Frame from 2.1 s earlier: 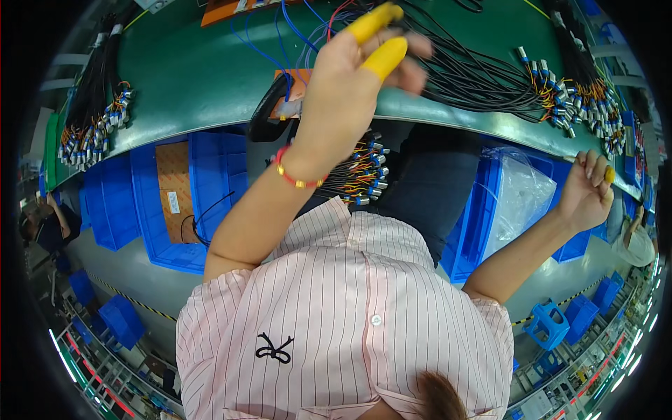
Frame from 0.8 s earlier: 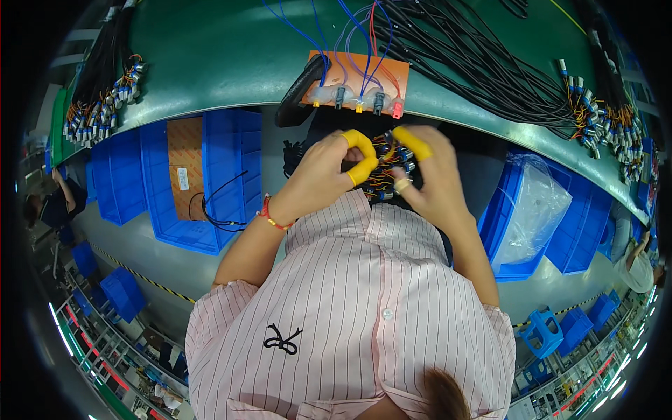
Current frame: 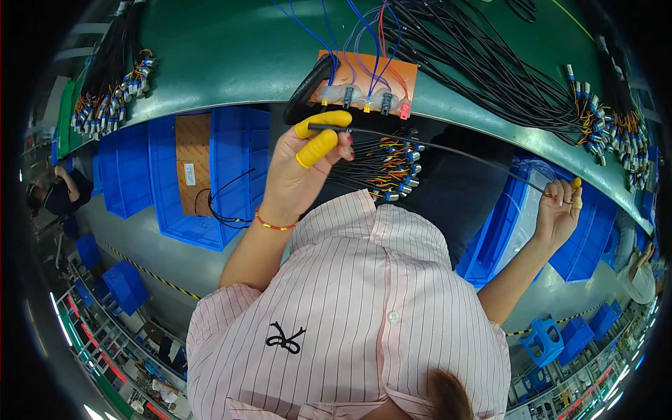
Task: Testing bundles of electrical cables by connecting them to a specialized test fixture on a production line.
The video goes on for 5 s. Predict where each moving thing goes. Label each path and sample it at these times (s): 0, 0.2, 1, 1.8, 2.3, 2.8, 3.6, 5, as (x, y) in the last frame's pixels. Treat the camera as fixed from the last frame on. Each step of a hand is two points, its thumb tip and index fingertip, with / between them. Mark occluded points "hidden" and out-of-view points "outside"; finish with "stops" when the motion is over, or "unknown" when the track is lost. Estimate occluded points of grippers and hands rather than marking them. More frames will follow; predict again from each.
black cable with connector: (462, 153) (440, 188) (438, 206) (435, 214) (434, 218) (435, 217) (481, 211) hidden
left hand: (324, 136)/(341, 121) (332, 131)/(364, 128) (357, 127)/(384, 130) (355, 130)/(375, 130) (356, 128)/(374, 131) (359, 115)/(383, 125) (410, 125)/(434, 132) (357, 176)/(356, 166)
right hand: (583, 199)/(579, 184) (576, 205)/(573, 192) (566, 187)/(559, 187) (565, 188)/(559, 185) (567, 187)/(560, 178) (567, 192)/(562, 193) (605, 223)/(604, 216) (386, 182)/(388, 158)

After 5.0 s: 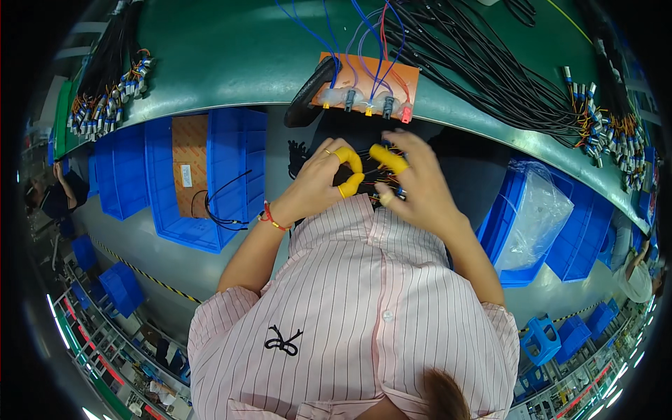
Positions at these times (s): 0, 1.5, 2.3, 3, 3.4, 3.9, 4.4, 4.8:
black cable with connector: hidden (435, 190) (434, 187) (433, 231) (437, 232) (442, 224) (508, 201) (501, 115)
left hand: (356, 178)/(355, 169) (354, 138)/(381, 135) (366, 138)/(375, 136) (356, 129)/(376, 133) (357, 122)/(377, 126) (361, 118)/(382, 136) (445, 119)/(460, 100) (437, 157)/(456, 124)
right hand: (385, 184)/(387, 160) (579, 202)/(570, 199) (562, 190)/(555, 185) (564, 188)/(553, 184) (561, 189)/(556, 186) (577, 205)/(565, 205) (609, 235)/(612, 221) (625, 183)/(625, 166)

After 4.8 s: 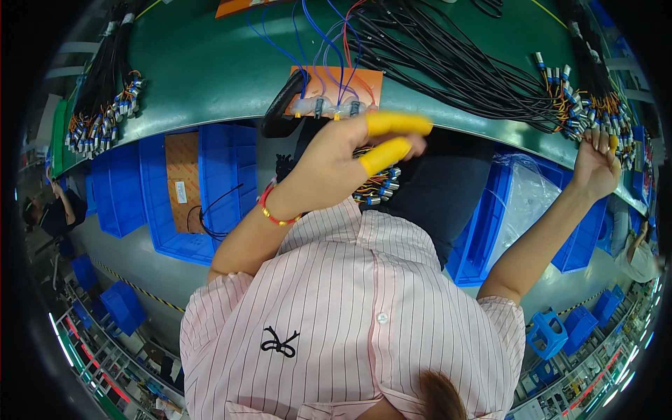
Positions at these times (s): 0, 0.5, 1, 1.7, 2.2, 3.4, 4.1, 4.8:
black cable with connector: hidden hidden (329, 189) (433, 162) (430, 224) (406, 222) (418, 218) (491, 185)
left hand: (403, 152)/(420, 119) (342, 158)/(341, 148) (346, 197)/(343, 184) (321, 152)/(326, 137) (337, 148)/(361, 138) (336, 139)/(341, 135) (333, 123)/(356, 133) (394, 72)/(413, 60)
right hand: (611, 161)/(610, 144) (588, 100)/(592, 90) (372, 194)/(371, 179) (595, 199)/(586, 194) (563, 194)/(562, 185) (547, 176)/(538, 162) (553, 190)/(546, 193) (609, 207)/(610, 197)

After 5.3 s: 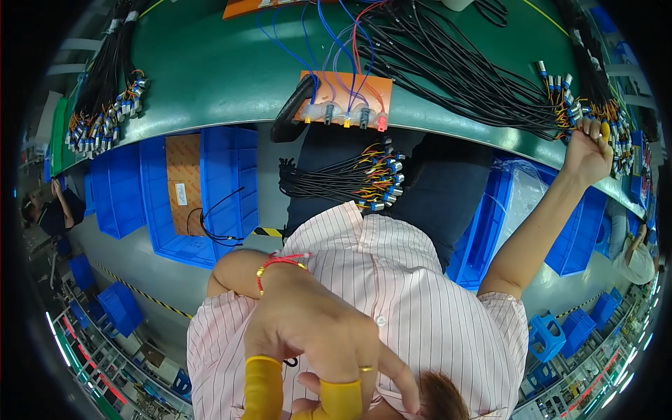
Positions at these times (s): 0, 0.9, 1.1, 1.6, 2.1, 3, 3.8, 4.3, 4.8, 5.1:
black cable with connector: hidden hidden hidden hidden (381, 193) (423, 200) (412, 223) stops
left hand: (236, 416)/outside (144, 383)/outside (151, 392)/outside (174, 348)/(257, 399) (367, 198)/(377, 183) (332, 152)/(357, 139) (338, 149)/(358, 151) (338, 147)/(358, 148) (345, 146)/(367, 157) (339, 142)/(362, 155)
right hand: (604, 147)/(602, 128) (589, 101)/(582, 82) (579, 91)/(580, 79) (387, 163)/(392, 153) (482, 189)/(482, 177) (563, 200)/(561, 197) (540, 182)/(533, 185) (545, 185)/(538, 188) stops

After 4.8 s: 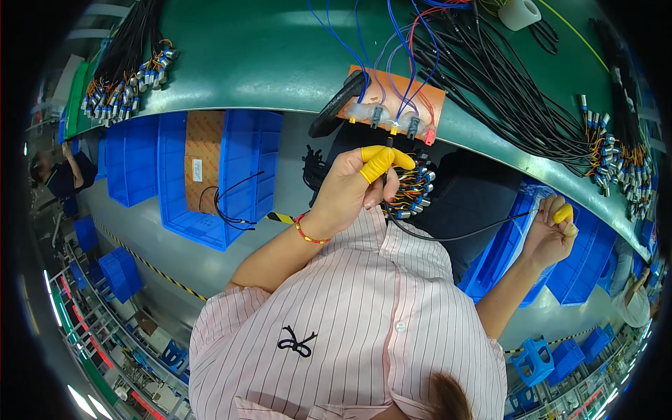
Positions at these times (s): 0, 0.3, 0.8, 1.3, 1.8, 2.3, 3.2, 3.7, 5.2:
black cable with connector: (443, 239) (441, 241) (442, 242) (441, 243) (443, 241) (448, 235) (525, 146) (503, 130) hidden
left hand: (385, 151)/(405, 165) (379, 146)/(402, 163) (380, 147)/(400, 165) (379, 146)/(397, 160) (382, 134)/(407, 154) (386, 136)/(401, 153) (487, 115)/(480, 64) (377, 171)/(380, 158) (381, 181)/(390, 173)
right hand: (567, 222)/(559, 225) (565, 221)/(559, 223) (566, 218)/(558, 220) (566, 220)/(558, 217) (569, 228)/(562, 231) (577, 236)/(569, 241) (632, 241)/(633, 235) (626, 164)/(622, 145) (618, 258)/(611, 255)

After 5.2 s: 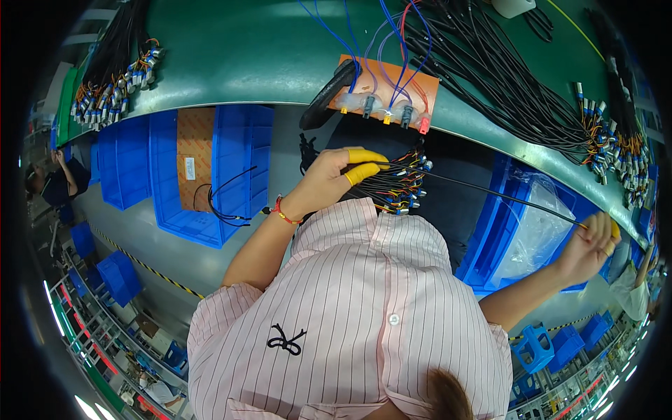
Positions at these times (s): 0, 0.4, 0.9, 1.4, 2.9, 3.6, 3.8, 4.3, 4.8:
black cable with connector: (467, 185) (474, 178) (419, 213) (423, 213) (440, 218) (476, 228) (521, 189) (500, 127) hidden
left hand: (374, 171)/(384, 163) (367, 149)/(389, 133) (370, 147)/(391, 145) (371, 140)/(392, 143) (379, 117)/(401, 137) (423, 187)/(432, 198) (472, 124)/(478, 89) (378, 171)/(386, 156) (392, 168)/(394, 160)
right hand: (617, 245)/(609, 243) (587, 247)/(588, 241) (549, 202)/(538, 196) (541, 192)/(524, 185) (556, 211)/(545, 211) (592, 236)/(586, 228) (616, 239)/(614, 232) (626, 184)/(628, 170) (620, 121)/(625, 109)

